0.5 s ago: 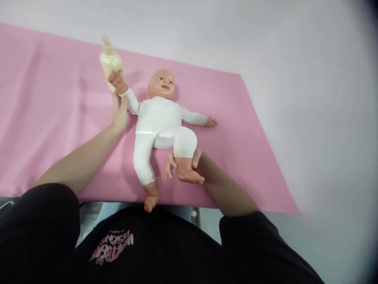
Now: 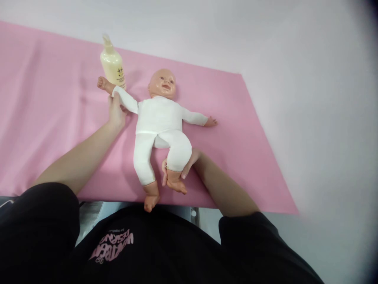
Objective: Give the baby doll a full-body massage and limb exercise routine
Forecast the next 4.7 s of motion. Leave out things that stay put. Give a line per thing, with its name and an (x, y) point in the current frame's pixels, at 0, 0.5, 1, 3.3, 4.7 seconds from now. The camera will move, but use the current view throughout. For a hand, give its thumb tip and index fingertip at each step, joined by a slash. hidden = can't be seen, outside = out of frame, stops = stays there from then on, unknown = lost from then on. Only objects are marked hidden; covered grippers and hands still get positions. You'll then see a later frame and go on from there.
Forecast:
left hand: (109, 90)/(122, 93) (122, 94)/(127, 89) (153, 121)/(152, 107) (147, 112)/(143, 100) (128, 92)/(125, 91)
right hand: (185, 180)/(166, 177) (202, 168)/(180, 174) (189, 127)/(180, 138) (199, 131)/(185, 143) (192, 155)/(172, 163)

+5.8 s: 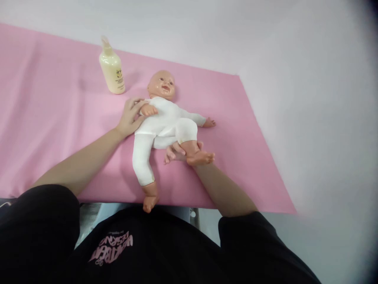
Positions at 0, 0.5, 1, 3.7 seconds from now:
left hand: (148, 115)/(147, 105) (150, 119)/(153, 110) (147, 114)/(147, 104) (121, 92)/(120, 94)

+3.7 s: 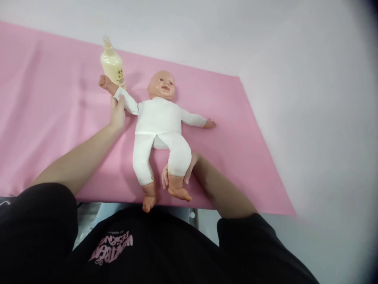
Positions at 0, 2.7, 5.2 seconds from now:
left hand: (122, 92)/(121, 93) (140, 108)/(142, 95) (132, 99)/(127, 90)
right hand: (185, 172)/(169, 167) (204, 148)/(184, 157) (194, 157)/(174, 165)

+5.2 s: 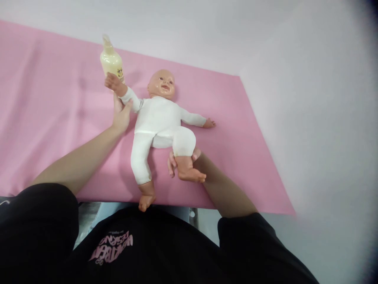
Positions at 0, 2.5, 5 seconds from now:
left hand: (132, 98)/(127, 89) (130, 96)/(123, 90) (153, 127)/(153, 112)
right hand: (194, 156)/(174, 165) (191, 163)/(171, 160) (193, 134)/(174, 148)

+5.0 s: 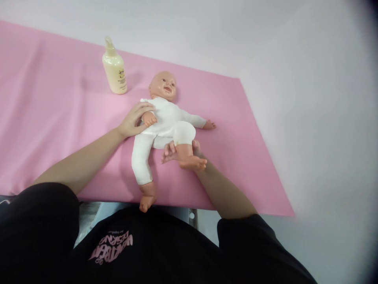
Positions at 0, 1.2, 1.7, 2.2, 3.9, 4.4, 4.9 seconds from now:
left hand: (154, 128)/(154, 113) (105, 87)/(123, 95) (108, 90)/(120, 94) (137, 106)/(135, 96) (113, 92)/(125, 94) (116, 93)/(122, 97) (147, 115)/(147, 102)

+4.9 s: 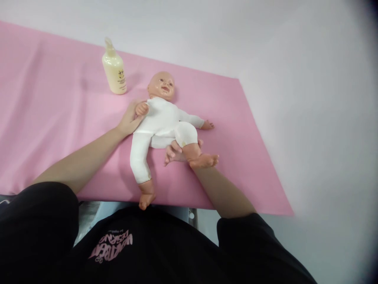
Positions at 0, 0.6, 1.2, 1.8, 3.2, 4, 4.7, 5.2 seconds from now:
left hand: (146, 115)/(146, 102) (152, 122)/(155, 110) (134, 98)/(128, 94) (118, 98)/(119, 96) (153, 125)/(151, 115) (122, 98)/(120, 93) (116, 97)/(119, 94) (148, 119)/(149, 107)
right hand: (203, 142)/(183, 151) (191, 120)/(179, 132) (196, 153)/(174, 154) (182, 186)/(157, 179) (179, 122)/(170, 135) (193, 181)/(167, 178) unknown

